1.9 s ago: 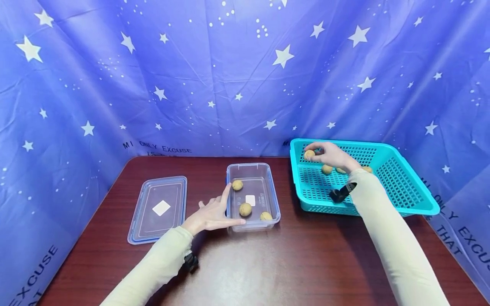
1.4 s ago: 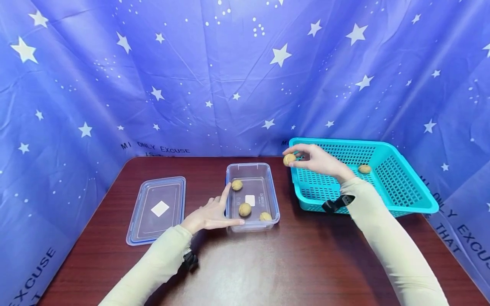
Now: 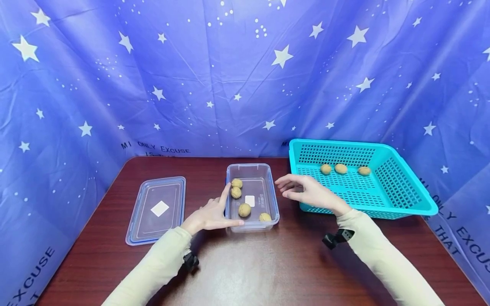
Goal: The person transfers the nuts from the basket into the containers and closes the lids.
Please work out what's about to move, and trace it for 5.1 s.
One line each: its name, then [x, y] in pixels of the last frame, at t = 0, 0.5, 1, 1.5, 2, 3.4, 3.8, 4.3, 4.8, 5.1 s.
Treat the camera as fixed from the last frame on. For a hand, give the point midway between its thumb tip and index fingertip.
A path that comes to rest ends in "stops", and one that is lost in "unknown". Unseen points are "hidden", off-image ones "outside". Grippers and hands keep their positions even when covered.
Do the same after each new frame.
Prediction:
walnut: [326, 169] [326, 169] [326, 169] [326, 169] [326, 169] [321, 169] [319, 172] [304, 177] stops
right hand: [283, 190] [302, 177] [317, 169] [328, 164] [335, 160] [326, 167] [325, 171] [319, 173] [309, 176] [305, 178]

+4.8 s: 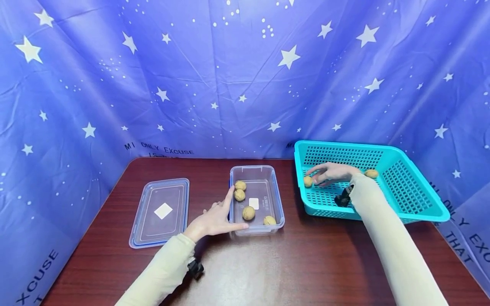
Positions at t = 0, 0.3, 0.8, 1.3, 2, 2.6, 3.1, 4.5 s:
walnut: [308, 181] [308, 181] [309, 171] [311, 169] [293, 175] [269, 196] [244, 229] [244, 229]
right hand: [315, 178] [311, 181] [313, 171] [313, 168] [295, 174] [270, 197] [263, 211] [304, 187]

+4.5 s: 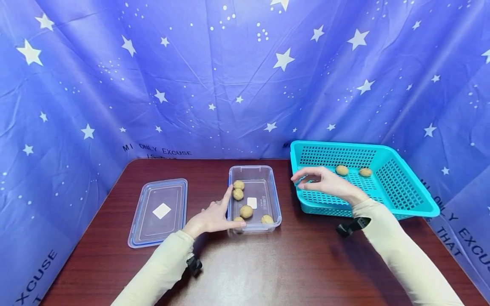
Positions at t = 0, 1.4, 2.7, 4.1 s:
right hand: [300, 185] [326, 158] [347, 163] [343, 166]

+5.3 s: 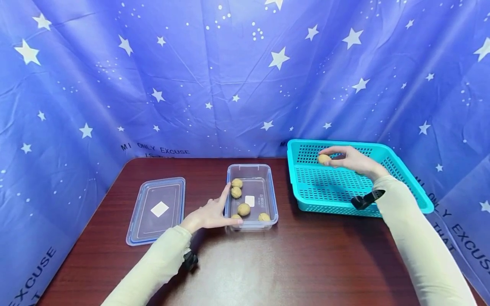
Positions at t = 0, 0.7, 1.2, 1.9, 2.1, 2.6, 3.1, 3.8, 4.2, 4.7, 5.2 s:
walnut: [325, 159] [306, 169] [288, 180] [266, 199] [262, 205] [253, 217] stops
right hand: [328, 159] [308, 169] [289, 181] [266, 201] [262, 206] [261, 206] [274, 203] [306, 178] [326, 167] [340, 160] [355, 155]

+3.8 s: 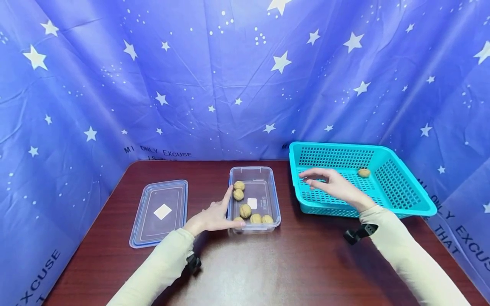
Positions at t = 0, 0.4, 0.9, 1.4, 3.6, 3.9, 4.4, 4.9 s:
walnut: [364, 173] [364, 173] [364, 173] [364, 173] hidden [357, 177] [350, 171] [338, 163]
right hand: [308, 180] [328, 169] [342, 162] [357, 157] unknown

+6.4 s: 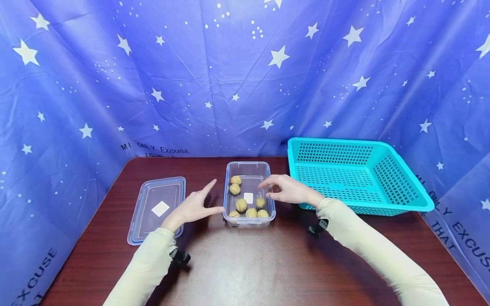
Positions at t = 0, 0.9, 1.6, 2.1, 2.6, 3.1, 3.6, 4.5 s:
clear plastic lid with blue rim: [159, 209] [160, 209] [169, 203] [179, 194] [199, 196] [213, 197] [222, 198] [231, 185]
left hand: [222, 194] [141, 203] [143, 202] [154, 195] [173, 192] [189, 192] [199, 192] [206, 178]
right hand: [267, 193] [244, 203] [221, 204] [223, 198] [234, 187] [244, 184] [252, 184] [262, 176]

